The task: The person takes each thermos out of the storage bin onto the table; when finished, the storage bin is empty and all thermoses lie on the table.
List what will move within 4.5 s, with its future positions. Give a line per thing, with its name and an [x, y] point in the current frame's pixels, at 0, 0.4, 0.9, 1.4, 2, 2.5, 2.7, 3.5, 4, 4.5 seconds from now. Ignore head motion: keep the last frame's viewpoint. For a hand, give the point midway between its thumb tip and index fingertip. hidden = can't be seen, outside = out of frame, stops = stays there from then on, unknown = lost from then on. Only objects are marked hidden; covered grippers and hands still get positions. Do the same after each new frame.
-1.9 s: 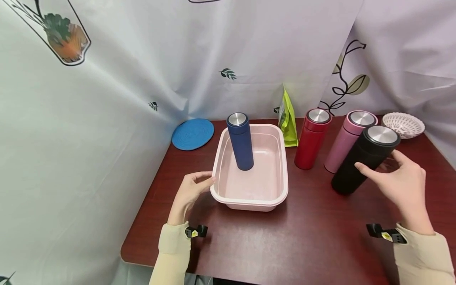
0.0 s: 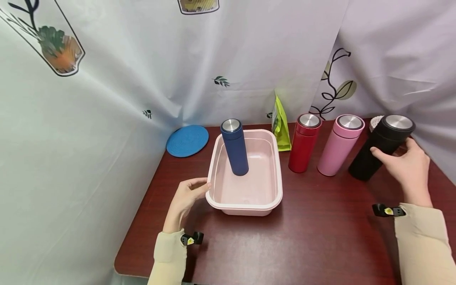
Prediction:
right hand: [385, 145] [385, 147] [385, 147] [393, 144] [403, 146] [396, 146] [391, 145] [349, 149] [322, 150] [302, 147]

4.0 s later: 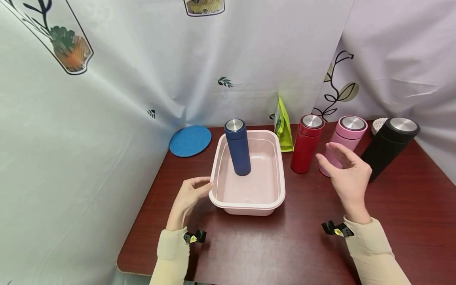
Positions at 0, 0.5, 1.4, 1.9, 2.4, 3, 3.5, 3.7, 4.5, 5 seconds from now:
right hand: [325, 150] [305, 147] [269, 143] [259, 144] [249, 145] [240, 145] [237, 147] [237, 147] [238, 149] [238, 145]

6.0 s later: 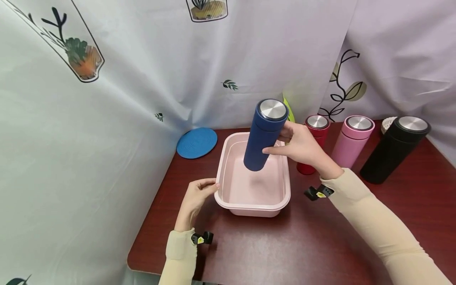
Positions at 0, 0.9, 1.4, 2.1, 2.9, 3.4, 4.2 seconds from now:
blue thermos: [265, 135] [296, 134] [321, 136] [354, 139] [368, 150] [369, 160] [394, 171]
right hand: [263, 139] [294, 141] [317, 147] [352, 149] [366, 158] [369, 165] [396, 172]

